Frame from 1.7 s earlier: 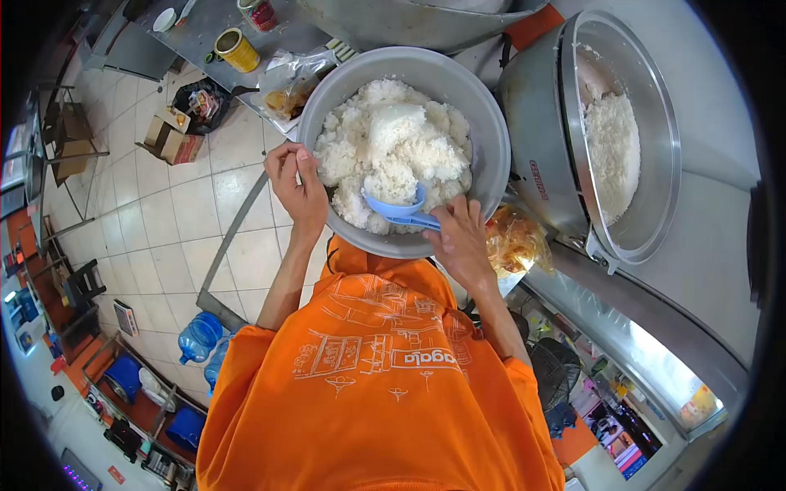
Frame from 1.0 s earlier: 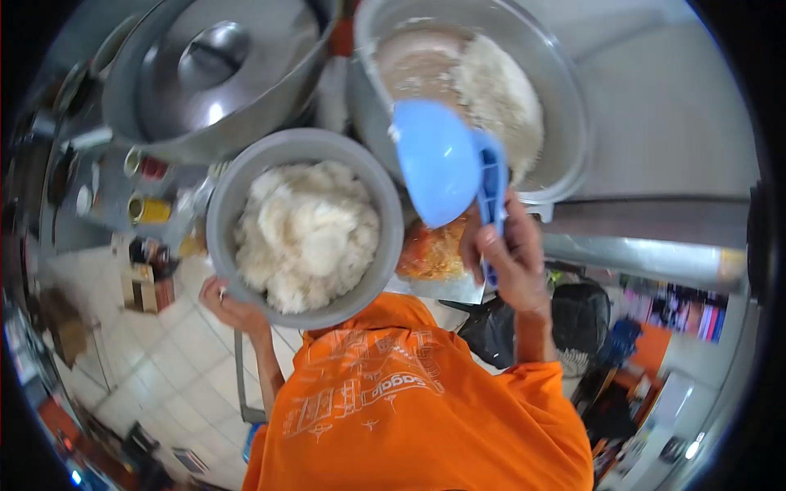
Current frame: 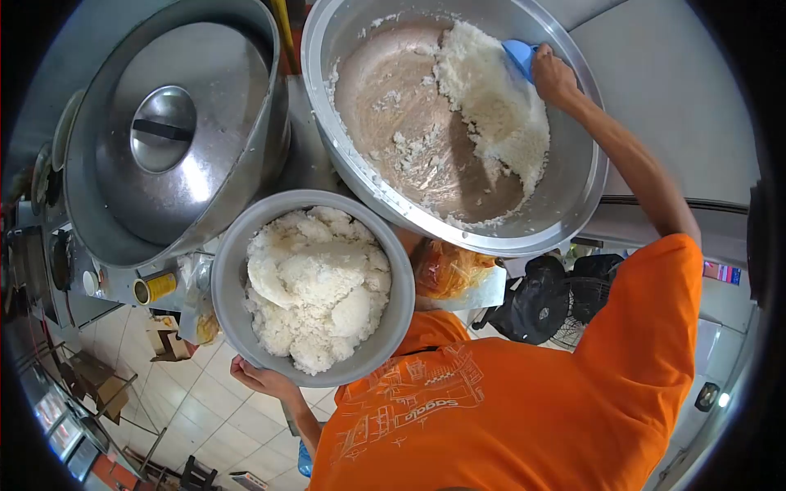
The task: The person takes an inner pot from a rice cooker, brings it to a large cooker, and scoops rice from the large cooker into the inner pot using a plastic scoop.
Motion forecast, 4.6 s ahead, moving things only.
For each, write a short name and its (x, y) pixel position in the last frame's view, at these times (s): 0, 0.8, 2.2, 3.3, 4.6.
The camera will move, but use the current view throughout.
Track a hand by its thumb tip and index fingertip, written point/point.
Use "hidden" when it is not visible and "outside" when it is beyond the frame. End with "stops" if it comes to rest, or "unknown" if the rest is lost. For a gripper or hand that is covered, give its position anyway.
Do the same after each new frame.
blue plastic scoop: (522, 59) (497, 71) (346, 286) (457, 157) (515, 303)
gray inner pot: (313, 288) (315, 296) (312, 299) (313, 288) (447, 332)
left hand: (241, 366)/(244, 357) (240, 364)/(243, 356) (241, 366)/(241, 354) (236, 362)/(240, 348) (377, 173)/(362, 151)
right hand: (539, 65)/(547, 48) (517, 67)/(519, 67) (432, 285)/(413, 231) (472, 201)/(458, 183) (531, 310)/(543, 289)

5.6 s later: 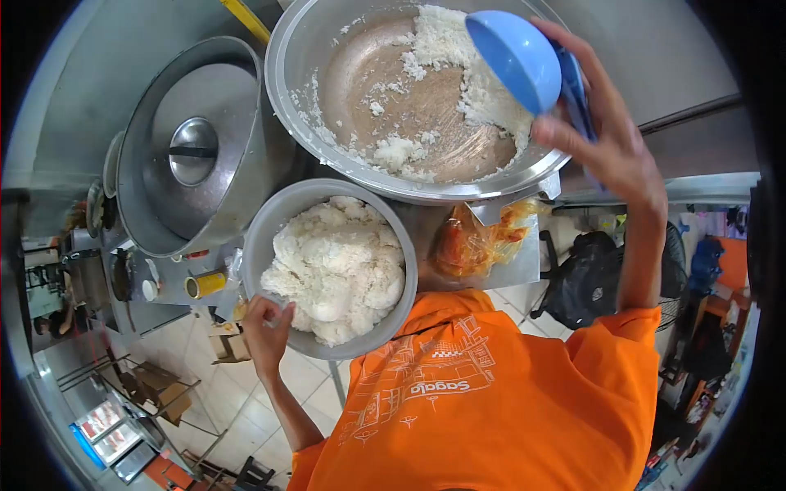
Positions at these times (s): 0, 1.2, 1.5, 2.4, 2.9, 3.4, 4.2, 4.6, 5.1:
blue plastic scoop: (528, 68) (469, 76) (383, 123) (271, 304) (449, 20) (471, 26) (386, 47) (351, 91) (436, 153)
left hand: (294, 310)/(285, 319) (261, 334)/(263, 326) (260, 335)/(261, 327) (254, 342)/(266, 331) (259, 340)/(280, 343) (259, 334)/(280, 337) stops
right hand: (530, 130)/(539, 26) (453, 88)/(470, 76) (365, 124)/(380, 113) (291, 304)/(280, 266) (449, 4)/(461, 2) (472, 14)/(483, 26) (375, 26)/(404, 48) (338, 76)/(341, 72) (414, 140)/(448, 139)

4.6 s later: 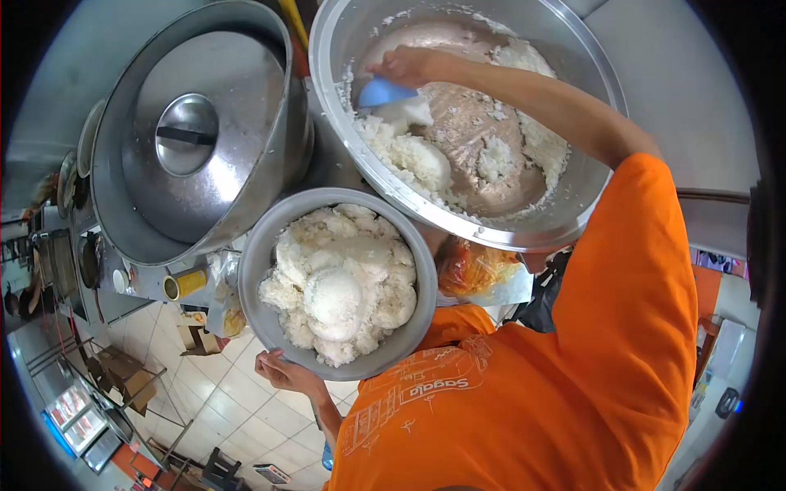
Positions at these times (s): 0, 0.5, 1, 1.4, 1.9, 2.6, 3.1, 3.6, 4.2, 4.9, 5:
blue plastic scoop: (386, 92) (475, 180) (528, 153) (363, 308) (511, 115) (493, 175) (561, 119) (372, 295) (412, 377) (463, 329) (477, 345)
gray inner pot: (338, 284) (338, 285) (337, 287) (339, 287) (338, 284) (338, 283) (334, 286) (328, 297) (322, 290) stops
left hand: (263, 359)/(283, 356) (263, 362)/(282, 356) (263, 364)/(282, 358) (263, 364)/(278, 357) (265, 367)/(268, 355) (264, 364)/(271, 356) (266, 365)/(268, 355) (266, 374)/(269, 365) outside (459, 484)/(472, 478) (453, 473)/(468, 464)
right hand: (376, 73)/(376, 68) (454, 162)/(491, 169) (505, 157)/(542, 154) (382, 286)/(386, 253) (513, 141)/(515, 88) (496, 174)/(517, 172) (479, 166)/(497, 185) (393, 310)/(404, 309) (402, 362)/(401, 352) (456, 377)/(432, 362) (473, 379)/(451, 360)

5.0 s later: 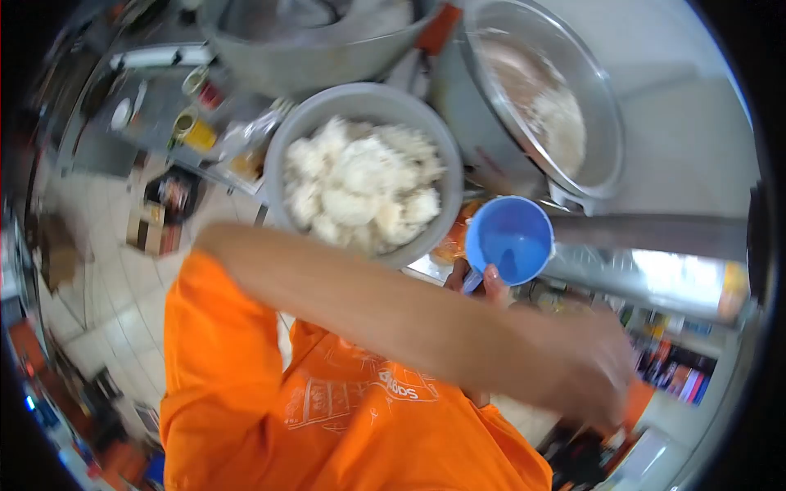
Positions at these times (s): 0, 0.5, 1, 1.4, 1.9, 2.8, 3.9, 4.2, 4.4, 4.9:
blue plastic scoop: (508, 242) (609, 145) (556, 71) (467, 73) (547, 91) (586, 102) (490, 91) (492, 98) (494, 104) (524, 59)
gray inner pot: (364, 178) (364, 178) (375, 166) (374, 166) (370, 168) (376, 160) (370, 167) (372, 165) (375, 164) (376, 161)
left hand: (516, 324)/(530, 317) (237, 190)/(249, 199) (270, 182)/(262, 188) (268, 181)/(263, 187) (265, 184)/(263, 190) (275, 180)/(271, 185) (259, 191)/(266, 195) (260, 190)/(267, 195) (262, 188)/(269, 192) (264, 188)/(273, 190)
right hand: (491, 285)/(476, 258) (606, 155)/(619, 134) (543, 67)/(563, 73) (472, 72)/(476, 62) (550, 91)/(546, 82) (577, 115)/(591, 100) (491, 90)/(501, 86) (501, 103)/(504, 115) (489, 120)/(493, 130) (530, 76)/(533, 79)

